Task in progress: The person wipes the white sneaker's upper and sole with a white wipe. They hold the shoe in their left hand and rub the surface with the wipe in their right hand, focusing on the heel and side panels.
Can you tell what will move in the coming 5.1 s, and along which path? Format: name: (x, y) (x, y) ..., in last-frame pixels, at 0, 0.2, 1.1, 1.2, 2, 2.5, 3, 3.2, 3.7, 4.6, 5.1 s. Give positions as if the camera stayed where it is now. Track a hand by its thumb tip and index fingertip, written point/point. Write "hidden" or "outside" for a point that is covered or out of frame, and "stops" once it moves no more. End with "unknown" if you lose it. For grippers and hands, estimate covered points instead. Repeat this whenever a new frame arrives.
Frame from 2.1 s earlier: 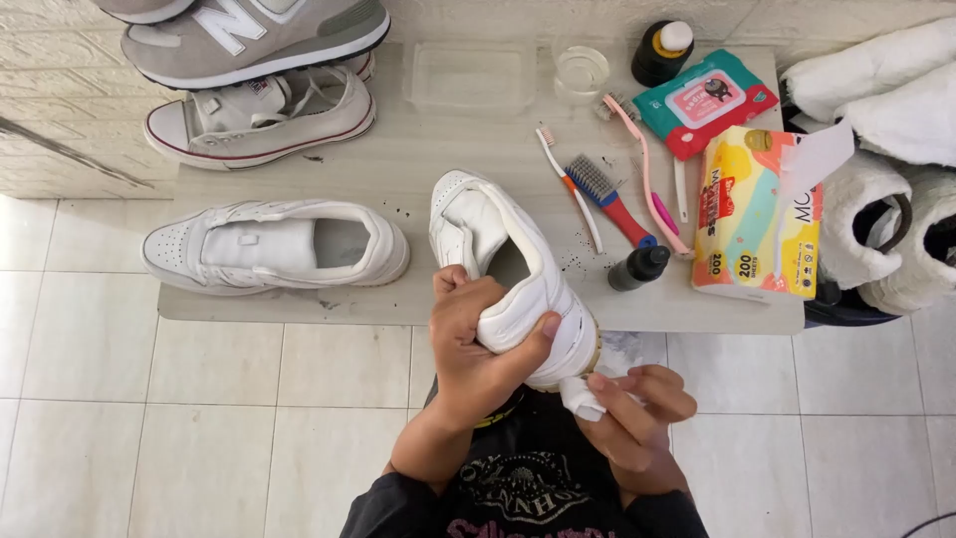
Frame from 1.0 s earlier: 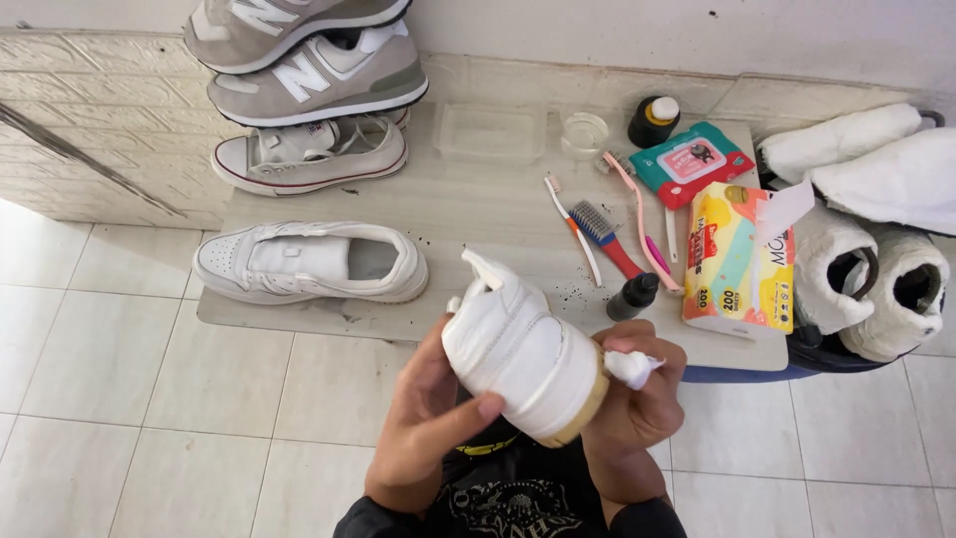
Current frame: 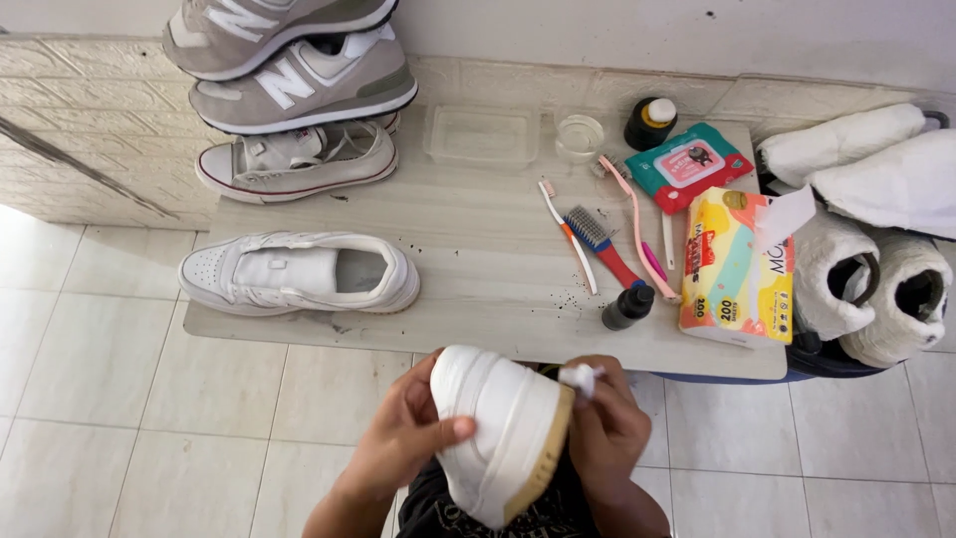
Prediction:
white sneaker with gum sole: (500, 430) (497, 395) (483, 369) (484, 369) (479, 369) (486, 368) (485, 368) (487, 369) (487, 372) (498, 356) (505, 379)
crumpled white wipe: (580, 380) (552, 343) (538, 348) (532, 348) (512, 367) (521, 354) (520, 358) (525, 347) (529, 341) (561, 329) (557, 333)
left hand: (472, 426)/(475, 364) (482, 378)/(484, 348) (479, 341)/(477, 334) (479, 342)/(478, 335) (481, 342)/(474, 343) (484, 343)/(477, 341) (482, 341)/(480, 338) (485, 343)/(480, 340) (483, 344)/(472, 346) (507, 346)/(481, 325) (570, 332)/(555, 332)
right hand: (574, 387)/(561, 375) (554, 354)/(543, 340) (544, 339)/(540, 352) (535, 346)/(534, 353) (505, 368)/(528, 369) (527, 349)/(544, 355) (522, 360)/(535, 365) (534, 334)/(540, 352) (537, 329)/(540, 348) (571, 327)/(563, 327) (624, 337)/(662, 346)

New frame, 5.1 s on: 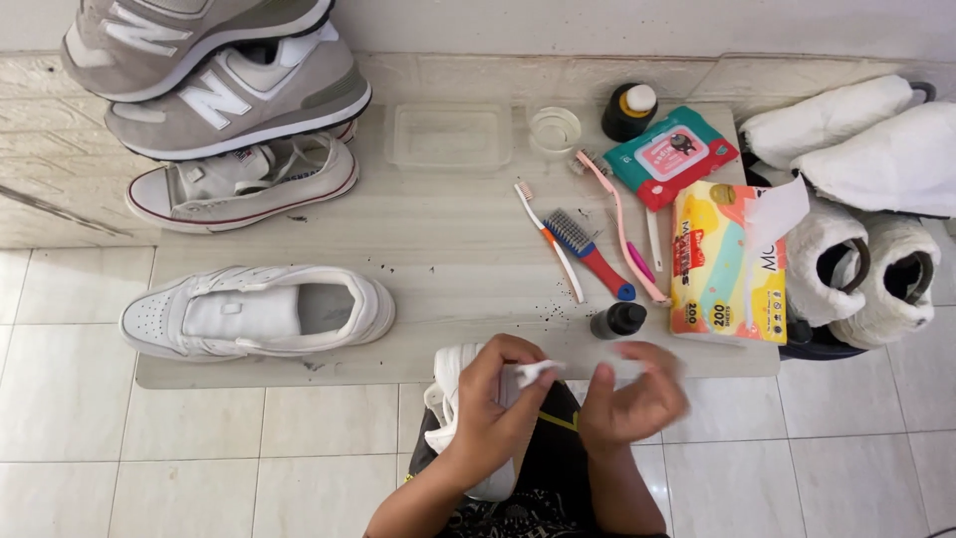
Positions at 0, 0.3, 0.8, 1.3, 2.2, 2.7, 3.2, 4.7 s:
crumpled white wipe: (536, 371) (530, 367) (533, 367) (535, 365) (537, 363) (538, 363) (542, 369) (538, 394)
small black spray bottle: (618, 320) (620, 323) (564, 383) (563, 379) (564, 377) (562, 376) (635, 316) (619, 302)
left hand: (550, 369)/(534, 370) (534, 360)/(521, 356) (541, 368)/(528, 362) (531, 363)/(535, 363) (532, 365)/(538, 361) (533, 366)/(539, 362) (533, 364)/(538, 362) (539, 373)/(541, 373)
right hand: (608, 364)/(649, 373) (606, 319)/(651, 310) (556, 393)/(556, 370) (551, 389)/(555, 367) (555, 383)/(560, 362) (554, 382)/(561, 361) (650, 309)/(678, 299) (557, 396)/(553, 399)

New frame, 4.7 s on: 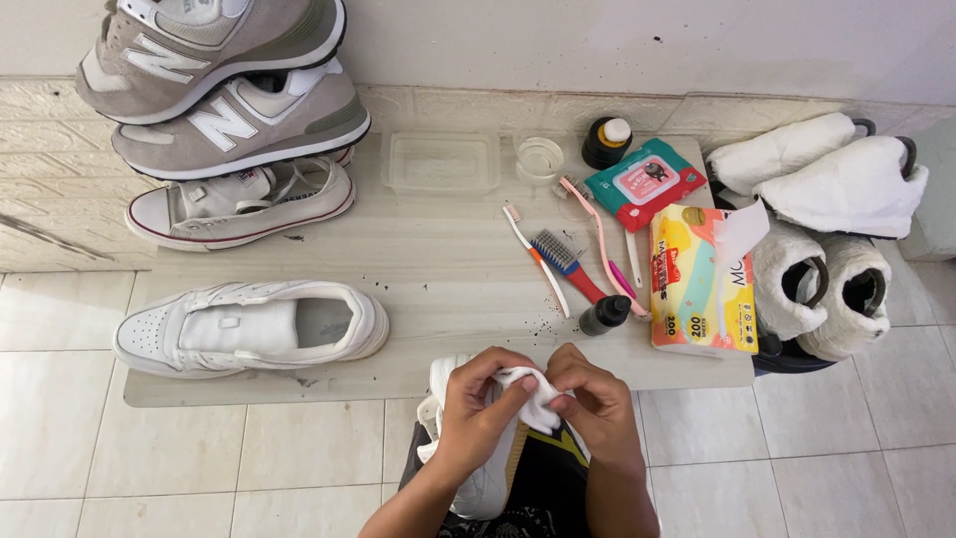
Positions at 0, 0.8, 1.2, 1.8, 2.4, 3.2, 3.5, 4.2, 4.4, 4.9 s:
crumpled white wipe: (532, 398) (584, 386) (548, 425) (533, 403) (535, 431) (537, 447) (535, 444) (534, 448) (537, 441) (527, 431)
left hand: (532, 378)/(535, 378) (567, 413)/(563, 405) (481, 360)/(494, 350) stops
right hand: (551, 398)/(546, 403) (596, 383)/(591, 384) (544, 422)/(543, 422) (537, 400)/(530, 403) (532, 433)/(530, 436) (530, 449)/(529, 451) (529, 446)/(527, 448) (525, 443)/(529, 453) (528, 440)/(530, 447) (521, 438)/(521, 434)

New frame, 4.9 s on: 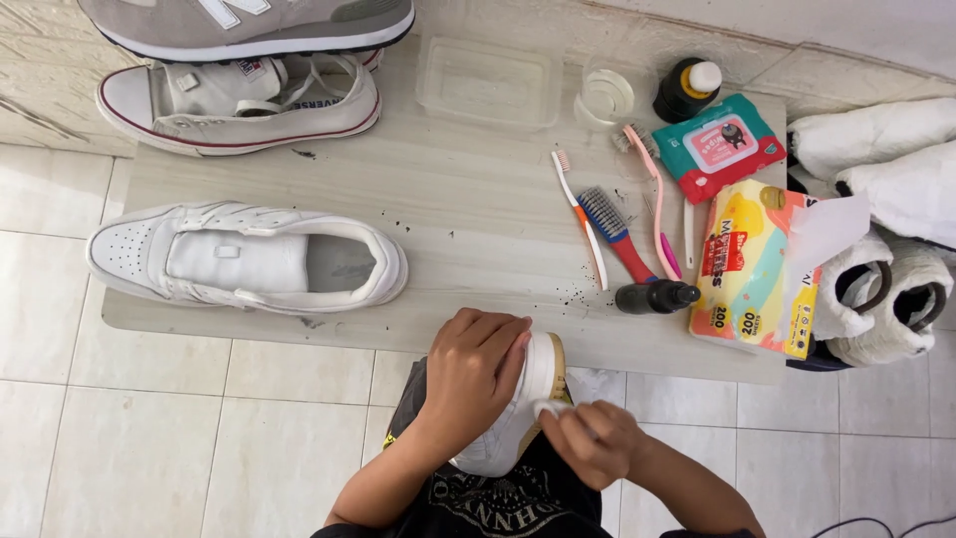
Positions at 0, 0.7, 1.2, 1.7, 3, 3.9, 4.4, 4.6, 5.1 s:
crumpled white wipe: (550, 409) (553, 396) (546, 415) (545, 413) (546, 405) (546, 374) (546, 355) (541, 389) (539, 369)
right hand: (542, 415)/(543, 411) (547, 397)/(551, 399) (536, 413)/(545, 423) (533, 417)/(552, 425) (534, 405)/(545, 416) (552, 380)/(546, 372) (568, 363)/(548, 353) (540, 393)/(540, 393) (561, 377)/(540, 371)

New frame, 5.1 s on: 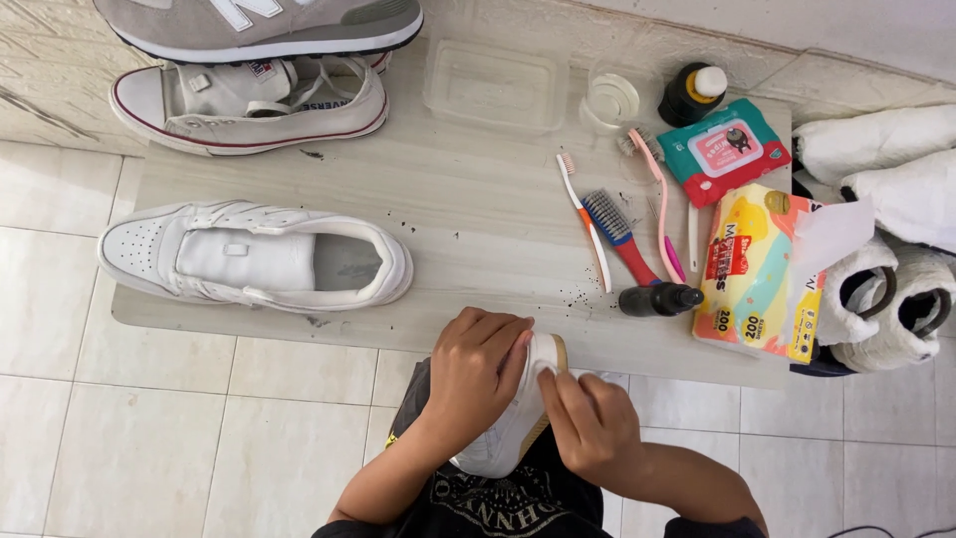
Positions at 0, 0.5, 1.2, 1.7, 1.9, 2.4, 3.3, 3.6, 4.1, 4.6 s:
crumpled white wipe: (544, 368) (545, 344) (585, 422) (576, 411) (549, 405) (544, 402) (537, 417) (551, 379) (540, 436) (577, 520)
left hand: (523, 332)/(531, 326) (523, 331)/(532, 325) (522, 332)/(531, 323) (528, 335)/(535, 326) (528, 335)/(534, 325) (526, 332)/(533, 323) (528, 335)/(532, 325) (528, 335)/(532, 323) (528, 335)/(535, 325) outside/(578, 511)
right hand: (565, 376)/(544, 370) (587, 351)/(549, 344) (580, 443)/(578, 414) (566, 413)/(574, 406) (531, 408)/(548, 402) (549, 409)/(544, 403) (543, 433)/(536, 422) (553, 387)/(548, 381) (541, 443)/(538, 436) (589, 530)/(580, 518)

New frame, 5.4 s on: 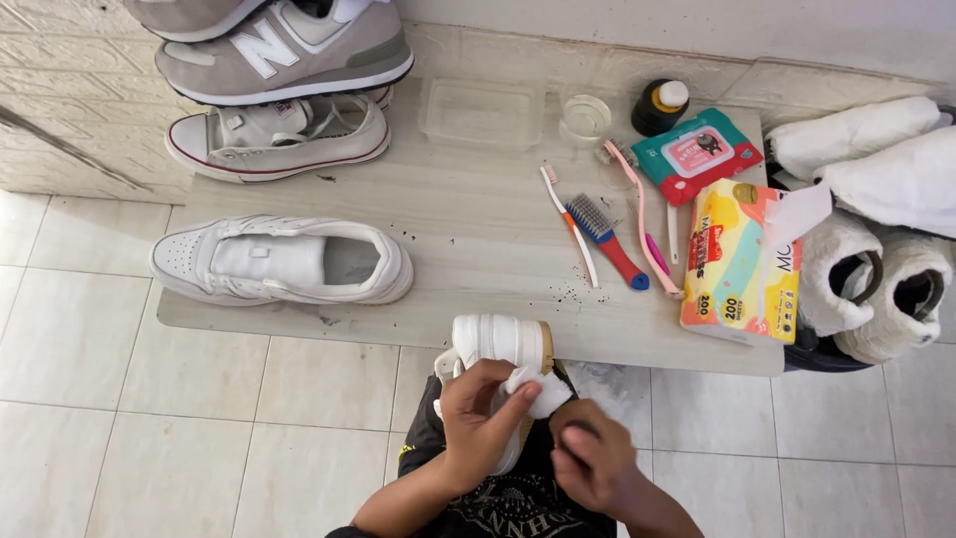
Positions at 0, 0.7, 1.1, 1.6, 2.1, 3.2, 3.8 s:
crumpled white wipe: (538, 390) (546, 387) (545, 388) (545, 380) (537, 378) (545, 400) (553, 427)
small black spray bottle: (575, 436) (567, 417) (567, 416) (568, 411) (651, 333) (639, 296) (639, 296)
left hand: (534, 386)/(519, 389) (540, 387)/(519, 403) (540, 386)/(522, 400) (542, 381)/(524, 395) (535, 377)/(514, 386) (551, 411)/(522, 387) (553, 439)/(564, 422)
right hand: (558, 451)/(563, 431) (550, 415)/(554, 403) (551, 418)/(558, 396) (555, 412)/(563, 391) (645, 327)/(691, 320) (553, 417)/(557, 409) (573, 432)/(576, 431)

